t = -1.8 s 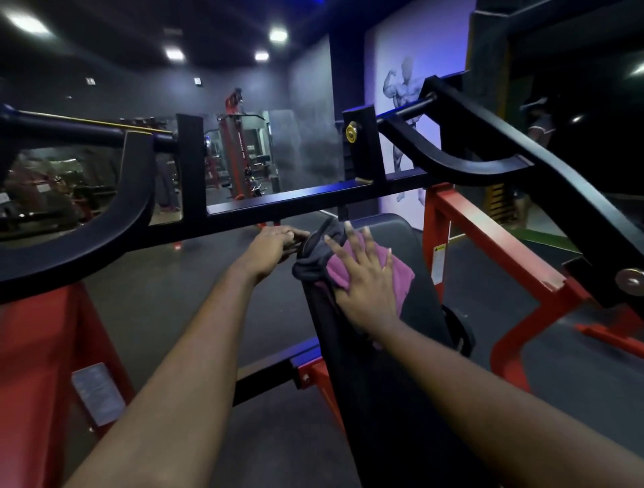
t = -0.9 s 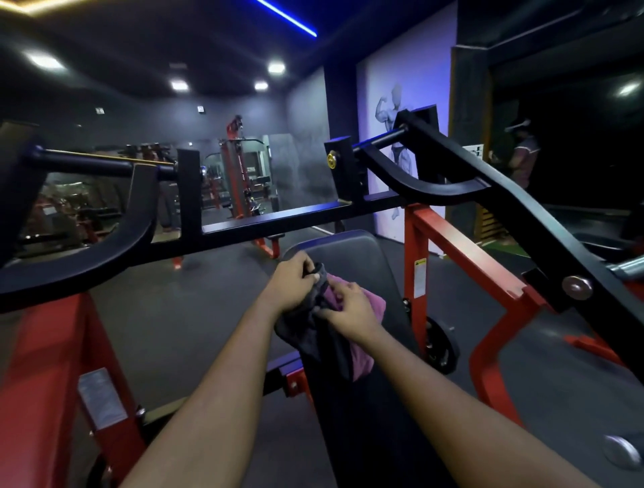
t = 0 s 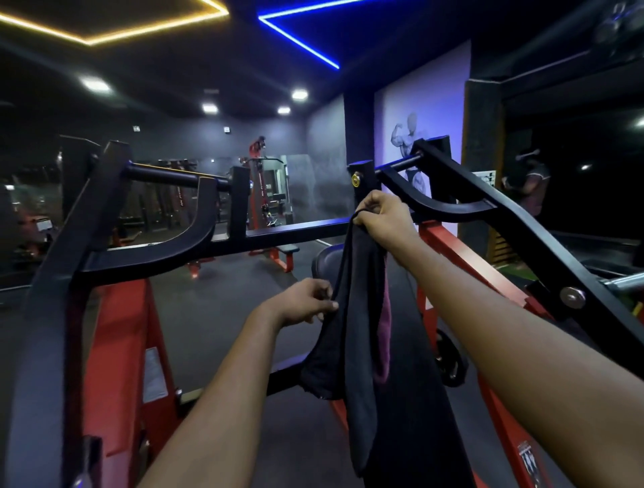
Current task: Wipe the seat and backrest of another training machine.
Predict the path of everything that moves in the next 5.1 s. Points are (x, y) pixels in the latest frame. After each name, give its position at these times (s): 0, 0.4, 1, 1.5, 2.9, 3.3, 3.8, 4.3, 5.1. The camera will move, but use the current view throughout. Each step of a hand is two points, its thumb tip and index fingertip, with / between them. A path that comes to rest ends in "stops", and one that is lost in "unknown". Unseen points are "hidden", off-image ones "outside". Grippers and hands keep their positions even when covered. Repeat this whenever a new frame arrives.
pink and dark gray cleaning cloth: (357, 332) (366, 329) (357, 323) (339, 320) (274, 339) (288, 325) (304, 331) (264, 283) (284, 339)
left hand: (337, 302)/(327, 303) (325, 292)/(322, 288) (301, 298)/(292, 311) (275, 245)/(266, 259) (253, 258)/(257, 247) (240, 265)/(243, 256) (297, 227)/(301, 227) (197, 194)/(199, 200) (242, 272)/(239, 278)
right hand: (359, 221)/(358, 219) (363, 213)/(362, 209) (414, 211)/(415, 209) (400, 239)/(406, 235) (327, 286)/(333, 281) (312, 248)/(316, 241) (310, 291)/(309, 293) (333, 295)/(337, 298) (302, 263)/(309, 269)

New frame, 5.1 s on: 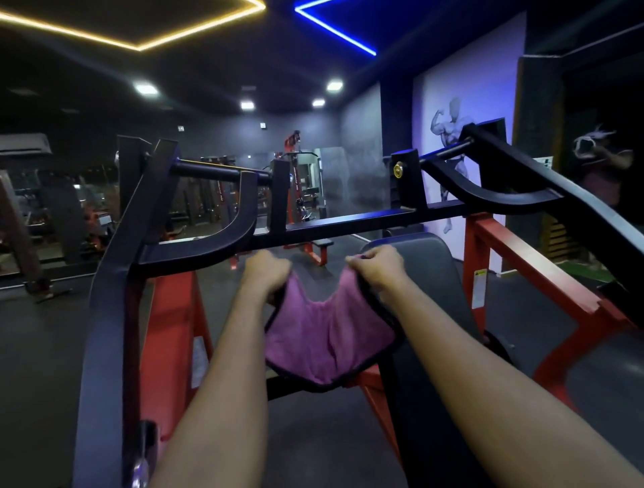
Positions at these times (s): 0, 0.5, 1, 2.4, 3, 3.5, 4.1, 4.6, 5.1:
pink and dark gray cleaning cloth: (329, 337) (353, 300) (402, 285) (391, 280) (427, 252) (405, 259) (444, 275) (419, 263) (405, 299)
left hand: (287, 267)/(282, 273) (318, 275)/(320, 258) (381, 246)/(377, 242) (353, 238)/(371, 247) (359, 240)/(372, 241) (362, 239)/(374, 239) (362, 241)/(372, 244) (359, 236)/(374, 243) (359, 232)/(375, 245)
right hand: (347, 259)/(354, 265) (357, 258)/(351, 254) (451, 258)/(447, 251) (373, 275)/(376, 246) (417, 241)/(420, 226) (386, 249)/(384, 233) (439, 260)/(452, 248) (406, 240)/(411, 231) (388, 279)/(401, 257)

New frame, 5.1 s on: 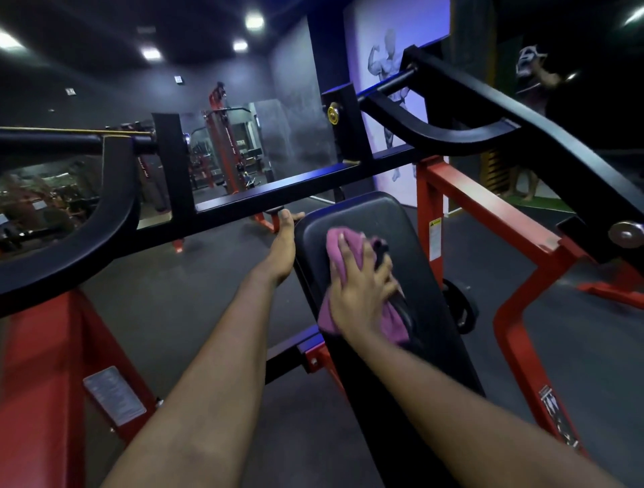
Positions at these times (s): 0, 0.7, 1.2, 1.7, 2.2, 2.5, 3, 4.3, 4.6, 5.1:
pink and dark gray cleaning cloth: (358, 287) (355, 293) (410, 247) (372, 226) (409, 273) (437, 322) (357, 256) (393, 373) (388, 262) (434, 320)
left hand: (286, 206)/(312, 219) (287, 207)/(309, 218) (296, 219)/(296, 217) (296, 223)/(295, 218) (294, 224)/(297, 217) (293, 224)/(299, 221) (287, 218)/(301, 219) (301, 259)/(284, 240) (300, 259)/(285, 238) (312, 278)/(288, 260)
right hand: (333, 264)/(346, 231) (324, 277)/(334, 238) (402, 229)/(417, 211) (344, 200)/(351, 182) (396, 253)/(409, 238) (431, 297)/(440, 285) (326, 231)/(338, 206) (377, 353)/(391, 318) (363, 241)/(372, 217) (427, 293)/(438, 281)

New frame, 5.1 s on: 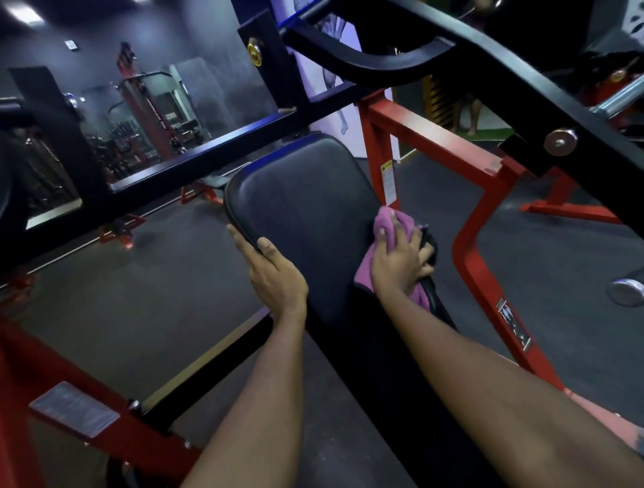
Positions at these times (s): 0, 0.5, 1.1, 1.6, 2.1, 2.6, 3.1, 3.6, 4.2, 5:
pink and dark gray cleaning cloth: (394, 258) (373, 217) (399, 280) (389, 332) (353, 303) (390, 378) (389, 238) (414, 307) (386, 270) (291, 214)
right hand: (383, 233)/(393, 219) (355, 202)/(359, 174) (381, 251)/(389, 232) (364, 328)/(368, 290) (317, 284)/(329, 247) (364, 358)/(375, 322) (371, 215)/(382, 193) (403, 275)/(414, 260) (367, 237)/(377, 221) (246, 195)/(247, 161)

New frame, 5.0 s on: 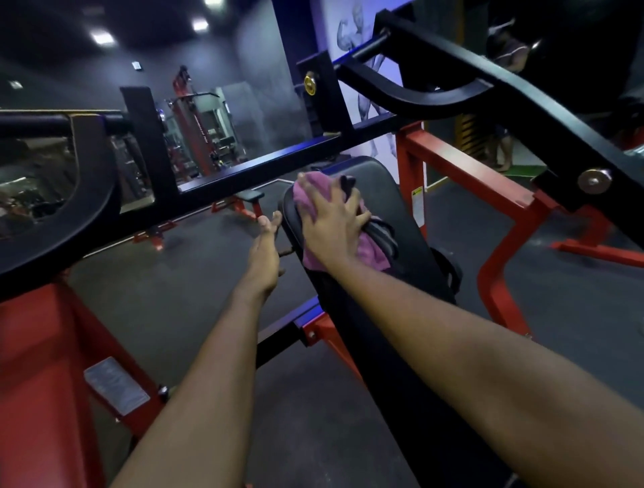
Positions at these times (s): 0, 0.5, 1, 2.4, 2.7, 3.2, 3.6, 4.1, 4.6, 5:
pink and dark gray cleaning cloth: (337, 223) (409, 368) (418, 390) (411, 289) (439, 320) (420, 264) (482, 390) (440, 306) (447, 326) (434, 285)
left hand: (259, 213)/(277, 208) (320, 271)/(296, 255) (341, 301)/(311, 285) (322, 273)/(297, 259) (325, 275)/(298, 261) (325, 273)/(298, 259) (337, 292)/(307, 278) (341, 302)/(315, 286) (352, 321)/(325, 303) (351, 321)/(324, 303)
right hand: (301, 204)/(305, 175) (382, 364)/(386, 321) (393, 369)/(406, 338) (388, 270)/(391, 245) (428, 287)/(430, 271) (396, 239)/(401, 218) (472, 365)/(478, 346) (413, 275)/(420, 255) (436, 289)/(437, 273) (411, 253)/(419, 235)

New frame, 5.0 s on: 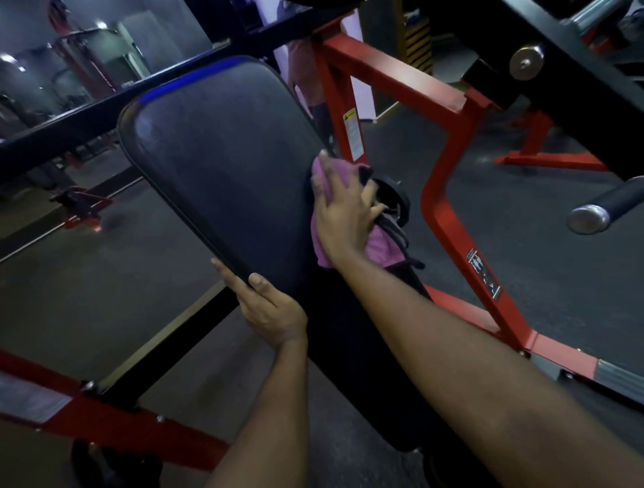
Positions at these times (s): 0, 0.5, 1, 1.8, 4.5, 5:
pink and dark gray cleaning cloth: (352, 213) (376, 289) (423, 329) (434, 332) (430, 439) (440, 419)
right hand: (318, 179)/(328, 156) (338, 274)/(338, 246) (412, 297)/(420, 280) (426, 298)/(433, 286) (460, 399)/(451, 406) (474, 372)/(463, 375)

